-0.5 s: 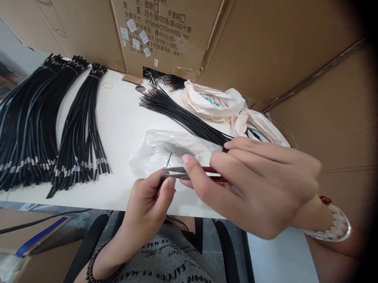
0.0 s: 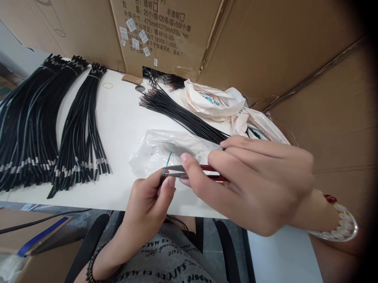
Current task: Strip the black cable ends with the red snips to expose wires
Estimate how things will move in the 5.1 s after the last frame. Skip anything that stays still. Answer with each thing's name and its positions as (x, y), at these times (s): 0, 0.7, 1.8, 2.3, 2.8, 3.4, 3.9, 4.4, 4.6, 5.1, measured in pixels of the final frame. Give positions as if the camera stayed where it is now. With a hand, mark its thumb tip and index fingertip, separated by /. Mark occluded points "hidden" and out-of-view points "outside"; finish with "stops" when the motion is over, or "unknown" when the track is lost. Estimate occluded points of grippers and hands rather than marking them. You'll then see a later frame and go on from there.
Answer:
red snips: (200, 171) (200, 181) (187, 168) (187, 166) (185, 183) (193, 176) (217, 148) (200, 212) (196, 209) hidden
black cable: (176, 221) (167, 179) (182, 188) (184, 194) (188, 200) (190, 208) (160, 190) (163, 228) (160, 229) hidden
left hand: (171, 177)/(171, 195) (172, 183)/(173, 186) (186, 186)/(180, 195) (189, 193)/(179, 206) (188, 196)/(180, 210) (187, 198)/(183, 209) (170, 185)/(170, 205) (176, 186)/(163, 207) (181, 181)/(161, 208) unknown
right hand: (195, 165)/(187, 165) (197, 170)/(195, 193) (198, 177)/(218, 173) (194, 184)/(215, 175) (201, 187)/(227, 173) (198, 206)/(222, 183) (203, 151)/(189, 150) (191, 180)/(180, 178) (184, 183)/(180, 175) unknown

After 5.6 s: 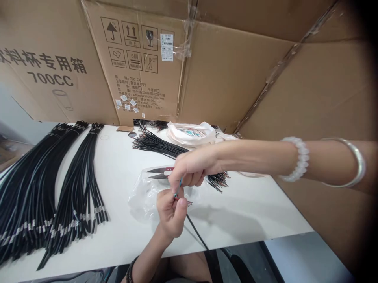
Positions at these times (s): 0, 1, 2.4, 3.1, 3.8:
red snips: (168, 172) (169, 160) hidden (183, 244) (236, 259)
black cable: (196, 230) (180, 192) (170, 214) (172, 226) (188, 246)
left hand: (184, 194)/(180, 211) (160, 167)/(161, 189) (141, 180)/(151, 178) (134, 194)/(139, 187) (85, 260)/(96, 256)
right hand: (167, 181)/(185, 167) (155, 175)/(158, 167) (195, 124)/(200, 121) (166, 247)/(168, 249) (229, 250)/(217, 248)

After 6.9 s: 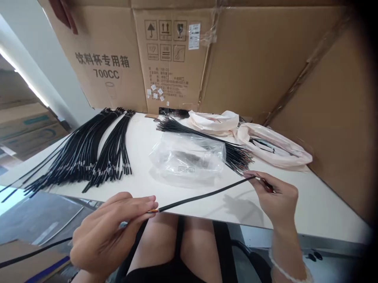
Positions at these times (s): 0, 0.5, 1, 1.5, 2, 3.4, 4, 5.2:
red snips: (266, 185) (249, 184) (241, 185) (258, 173) (245, 173) (193, 144) (193, 144) (191, 150)
black cable: (216, 192) (210, 186) (213, 173) (230, 164) (219, 171) (206, 164) stops
left hand: (149, 209)/(152, 205) (148, 204)/(151, 204) (147, 175)/(160, 167) (200, 151)/(214, 155) (199, 154)/(211, 161) (198, 160)/(209, 168) stops
right hand: (248, 174)/(246, 173) (238, 179)/(232, 174) (229, 181)/(227, 185) (243, 171)/(252, 180) (238, 174)/(239, 170) (192, 143)/(192, 148) (191, 143)/(192, 147) (199, 144)/(192, 148)

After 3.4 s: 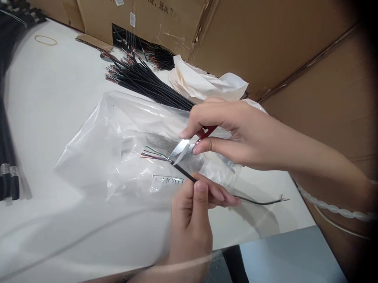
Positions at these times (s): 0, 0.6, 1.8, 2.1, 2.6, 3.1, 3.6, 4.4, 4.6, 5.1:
red snips: (195, 139) (195, 138) (194, 164) (195, 168) (204, 189) (210, 189) (203, 179) (196, 115) (199, 116) (204, 113)
black cable: (221, 193) (222, 197) (222, 193) (212, 193) (211, 195) (218, 195) (217, 192) (227, 197) (227, 199) (227, 206)
left hand: (200, 176)/(226, 202) (196, 182)/(229, 209) (202, 185)/(222, 201) (200, 187)/(221, 202) (199, 194)/(221, 192) (202, 195)/(224, 202) (200, 189)/(220, 200) (198, 148)/(212, 170) (200, 150)/(213, 170) (206, 154)/(216, 173)
right hand: (192, 135)/(189, 148) (189, 134)/(189, 146) (217, 146)/(199, 161) (214, 153)/(209, 167) (229, 155)/(211, 187) (237, 162)/(220, 188) (225, 158)/(224, 185) (204, 103)/(198, 121) (207, 105)/(201, 124) (211, 107)/(210, 125)

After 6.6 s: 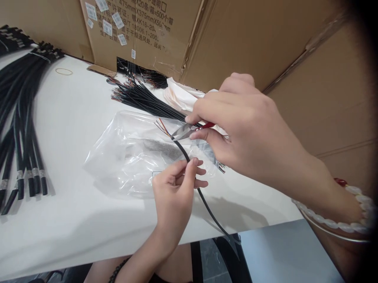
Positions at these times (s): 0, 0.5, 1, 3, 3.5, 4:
red snips: (196, 128) (196, 126) (183, 128) outside (234, 144) (236, 141)
black cable: (201, 193) (199, 194) (200, 191) (260, 196) (188, 113) (189, 122)
left hand: (197, 158)/(203, 169) (196, 160)/(201, 167) (190, 154)/(196, 162) unknown
right hand: (204, 121)/(196, 134) (205, 124)/(197, 133) (188, 120)/(186, 132) outside/(332, 192) (237, 118)/(228, 119) (232, 123)/(224, 127)

